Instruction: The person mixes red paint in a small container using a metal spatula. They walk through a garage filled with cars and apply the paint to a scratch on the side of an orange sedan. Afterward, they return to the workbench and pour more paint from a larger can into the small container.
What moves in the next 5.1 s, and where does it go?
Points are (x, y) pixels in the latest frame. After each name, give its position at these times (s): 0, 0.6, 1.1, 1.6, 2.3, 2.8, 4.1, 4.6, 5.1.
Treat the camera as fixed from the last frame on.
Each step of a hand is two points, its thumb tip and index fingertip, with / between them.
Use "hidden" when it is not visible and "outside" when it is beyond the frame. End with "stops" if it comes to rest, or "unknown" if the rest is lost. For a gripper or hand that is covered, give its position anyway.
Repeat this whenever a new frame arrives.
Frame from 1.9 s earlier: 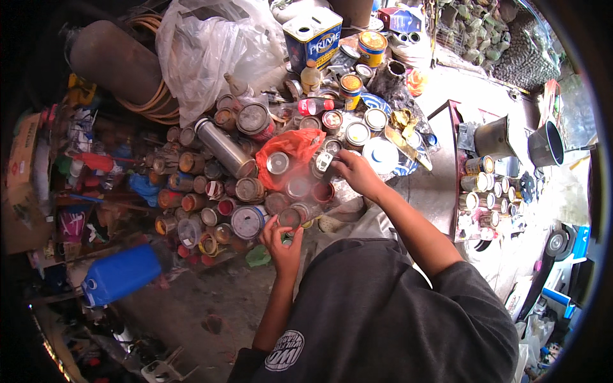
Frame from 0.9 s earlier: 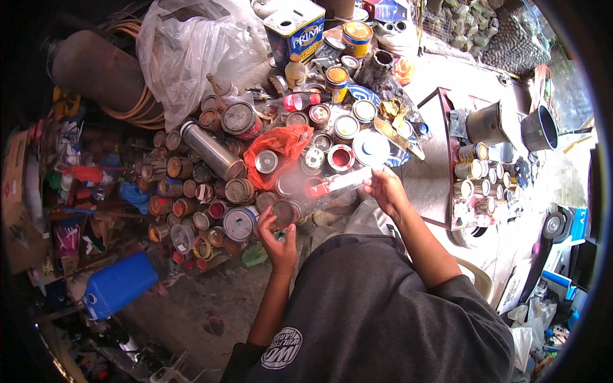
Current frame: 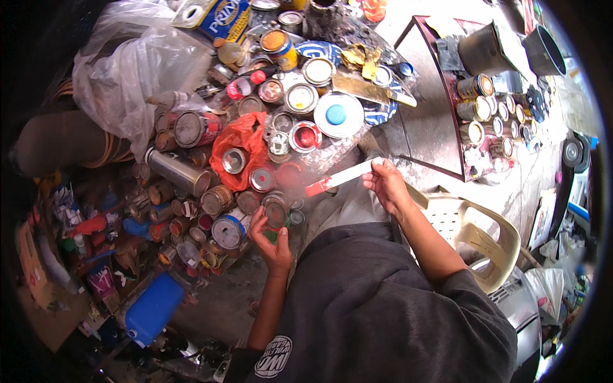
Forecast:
narrow metal spatula with red tip: (340, 177) (361, 183) (275, 160) hidden hidden hidden hidden hidden hidden
small can of red paint: (306, 137) (306, 137) (306, 137) (306, 137) (306, 137) (309, 140) (253, 140) (307, 137) (315, 133)
blue rectangular PRIME tin: (215, 16) (215, 16) (215, 16) (215, 16) (215, 16) (211, 18) outside (387, 57) (379, 7)
left hand: (283, 230)/(266, 217) (289, 219)/(272, 205) (296, 208)/(278, 203) (311, 177)/(300, 180) (312, 177)/(290, 177) (333, 140)/(293, 145) (311, 143)/(230, 123) (351, 143)/(288, 111) (361, 142)/(283, 103)
right hand: (374, 162)/(372, 164) (397, 166)/(394, 169) (281, 152)/(286, 146) (267, 161)/(270, 156) (256, 121)/(246, 110) outside outside (458, 81)/(357, 44) (436, 88)/(328, 55)

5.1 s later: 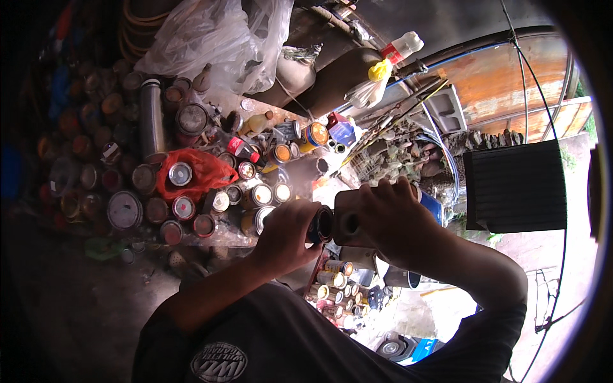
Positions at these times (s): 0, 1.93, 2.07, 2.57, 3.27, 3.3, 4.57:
small can of red paint: (319, 225) (336, 219) (334, 219) (281, 176) (260, 209) (260, 210) (237, 226)
blue rectangular PRIME tin: (385, 216) (405, 205) (403, 205) (390, 178) (302, 93) (300, 94) (295, 102)
left hand: (317, 243)/(320, 205) (336, 237)/(338, 206) (335, 236)/(336, 204) (281, 202)/(274, 160) (253, 230)/(238, 196) (254, 231)/(237, 198) (240, 244)/(214, 227)
right hand: (374, 239)/(361, 212) (382, 221)/(382, 197) (384, 220)/(380, 198) (410, 184)/(410, 164) (308, 97)/(307, 70) (306, 96)/(304, 70) (315, 128)/(321, 109)

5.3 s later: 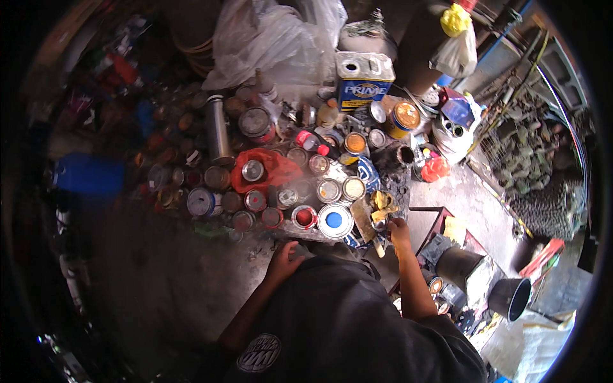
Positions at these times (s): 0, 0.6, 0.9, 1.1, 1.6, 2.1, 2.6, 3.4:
small can of red paint: (304, 217) (304, 217) (304, 217) (304, 217) (306, 218) (302, 218) (291, 211) (297, 203)
small round metal lid: (380, 223) (383, 227) (406, 227) (395, 222) (306, 216) (302, 216) (292, 209) (298, 201)
wide yellow-stained spatula: (367, 226) (367, 226) (367, 226) (367, 226) (367, 226) (367, 230) (355, 224) (425, 325)
left hand: (303, 258)/(297, 242) (302, 258)/(296, 243) (302, 256)/(295, 242) (297, 246)/(291, 233) (297, 224)/(288, 215) (302, 214)/(295, 206) (293, 206)/(283, 197) (283, 239)/(284, 224)
right hand: (390, 222)/(389, 220) (391, 224)/(390, 224) (413, 229)/(412, 229) (392, 229)/(394, 224) (316, 237)/(315, 231) (380, 256)/(390, 247) (377, 251)/(380, 246) (397, 323)/(396, 324)

